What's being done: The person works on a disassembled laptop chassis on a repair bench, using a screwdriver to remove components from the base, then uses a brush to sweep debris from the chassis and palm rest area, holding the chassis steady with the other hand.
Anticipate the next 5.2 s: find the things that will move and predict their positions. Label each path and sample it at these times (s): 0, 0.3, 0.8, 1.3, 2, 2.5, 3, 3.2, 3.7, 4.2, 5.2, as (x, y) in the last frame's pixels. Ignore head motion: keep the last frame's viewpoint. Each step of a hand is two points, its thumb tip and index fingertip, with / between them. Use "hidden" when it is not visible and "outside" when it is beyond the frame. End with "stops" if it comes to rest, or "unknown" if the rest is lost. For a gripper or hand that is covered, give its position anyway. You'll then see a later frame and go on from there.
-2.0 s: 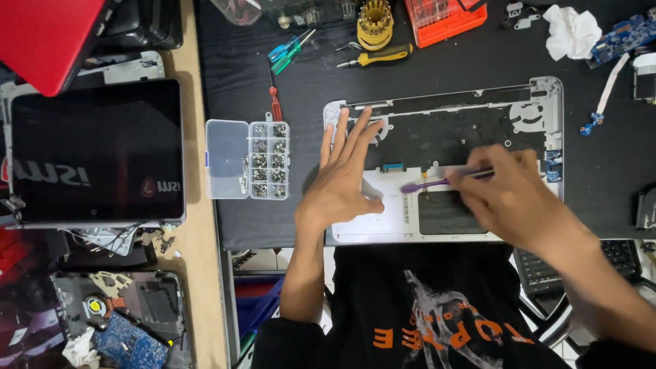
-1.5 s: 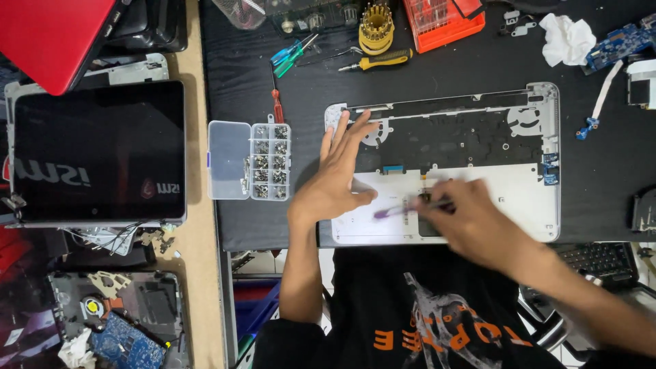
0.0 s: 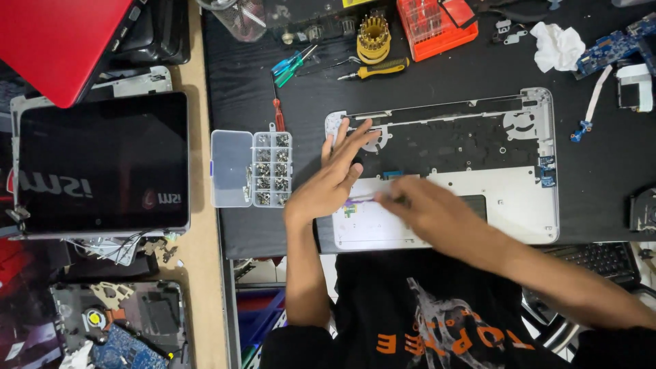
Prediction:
purple toothbrush: (373, 198) (375, 200) (431, 211) (439, 230) (437, 243) (452, 243) (503, 235) (446, 241) (440, 243) (527, 194) (460, 185)
left hand: (361, 163)/(381, 135) (359, 163)/(379, 135) (362, 163)/(379, 138) (373, 162)/(381, 130) (379, 162)/(385, 128) (382, 159)/(384, 129) (372, 156)/(375, 127) (371, 155)/(373, 125) (375, 155)/(376, 126) (380, 156)/(377, 125) (403, 192)/(415, 180)
right hand: (412, 201)/(399, 199) (410, 219)/(394, 216) (434, 206)/(458, 228) (457, 235)/(448, 224) (458, 254)/(444, 233) (476, 261)/(458, 234) (530, 257)/(520, 244) (470, 255)/(452, 229) (446, 238)/(460, 247) (553, 214)/(544, 193) (469, 187)/(478, 219)

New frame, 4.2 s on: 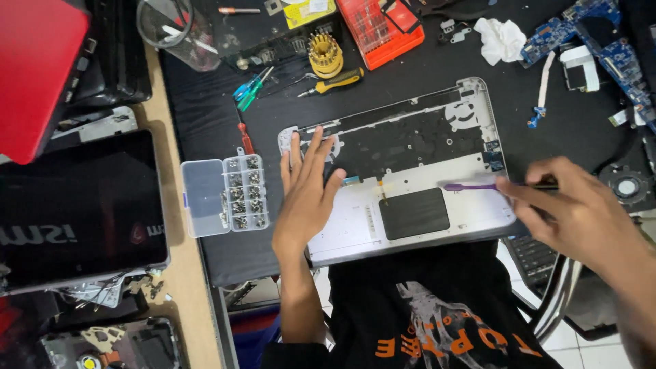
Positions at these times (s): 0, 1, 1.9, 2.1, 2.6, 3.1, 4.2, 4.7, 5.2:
purple toothbrush: (491, 187) (428, 185) (402, 204) (397, 229) (491, 174) (482, 206) (471, 231) (486, 229) (494, 242)
left hand: (340, 170)/(335, 139) (368, 201)/(378, 188) (370, 179)/(377, 177) (368, 177)/(376, 176) (370, 176)/(377, 174) (374, 178)/(378, 180) (403, 189)/(392, 176) (449, 252)/(464, 167) (417, 257)/(456, 167)
right hand: (518, 203)/(506, 183) (435, 186)/(450, 216) (420, 219)/(421, 189) (426, 232)/(396, 216) (518, 191)/(503, 170) (511, 213)/(496, 209) (481, 232)/(481, 225) (493, 230)/(498, 216) (510, 242)/(503, 235)

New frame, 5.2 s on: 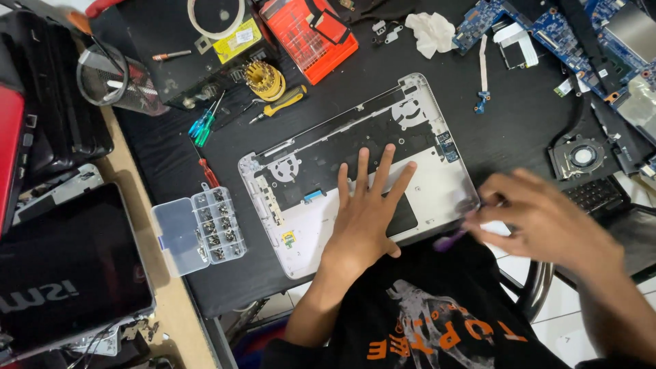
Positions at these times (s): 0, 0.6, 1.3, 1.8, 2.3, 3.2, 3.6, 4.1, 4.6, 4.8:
purple toothbrush: (460, 233) (500, 197) (508, 187) (505, 178) (458, 189) (437, 180) (478, 147) (465, 118) (467, 103) (475, 82)
right hand: (475, 230)/(467, 224) (508, 199)/(535, 186) (511, 181)/(528, 168) (518, 183)/(532, 159) (464, 189)/(456, 184) (445, 177)/(441, 176) (479, 146)/(500, 146) (462, 113)/(479, 111) (464, 100)/(483, 96) (477, 73)/(491, 64)

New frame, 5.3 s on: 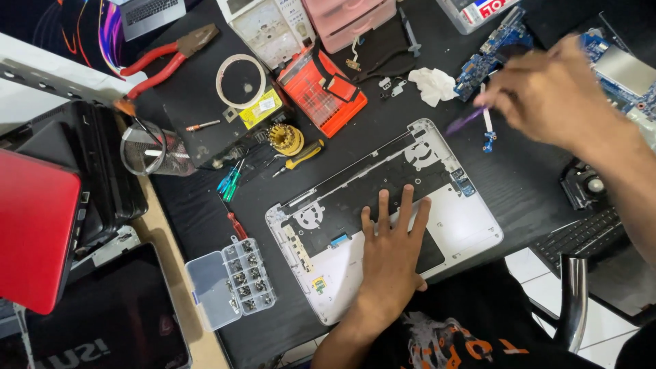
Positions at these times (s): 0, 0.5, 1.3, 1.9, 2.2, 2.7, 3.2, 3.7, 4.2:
purple toothbrush: (476, 113) (449, 120) (443, 112) (437, 110) (442, 111) (436, 111) (468, 91) (451, 104) (443, 115)
right hand: (474, 106)/(485, 100) (449, 113)/(460, 113) (439, 101)/(462, 112) (435, 97)/(455, 104) (437, 101)/(460, 111) (434, 101)/(447, 101) (467, 71)/(489, 87) (453, 95)/(473, 97) (437, 112)/(457, 113)

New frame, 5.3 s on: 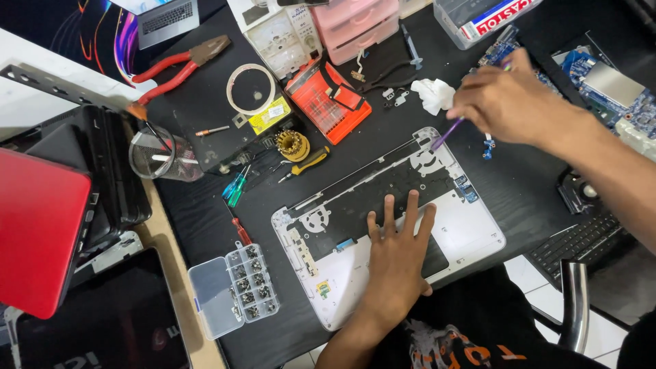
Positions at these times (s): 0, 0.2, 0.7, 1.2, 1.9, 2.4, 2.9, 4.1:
purple toothbrush: (454, 126) (448, 113) (466, 98) (451, 117) (450, 112) (431, 133) (449, 125) (421, 140)
right hand: (449, 127)/(461, 123) (440, 108)/(461, 109) (473, 75)/(489, 82) (471, 110)/(473, 119) (457, 94)/(468, 101) (431, 124)/(440, 129) (452, 113)/(465, 124) (422, 130)/(429, 133)

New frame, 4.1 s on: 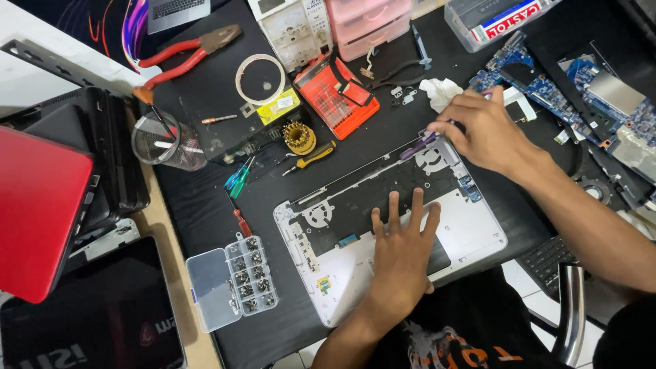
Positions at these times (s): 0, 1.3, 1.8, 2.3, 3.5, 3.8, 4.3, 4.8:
purple toothbrush: (428, 139) (422, 142) (412, 150) (417, 148) (424, 143) (420, 144) (369, 164) (342, 178)
right hand: (431, 130)/(437, 133) (429, 131)/(429, 136) (418, 150)/(423, 149) (425, 141)/(428, 140) (426, 134)/(436, 139) (422, 136)/(433, 138) (373, 155)/(385, 156) (340, 169)/(356, 166)

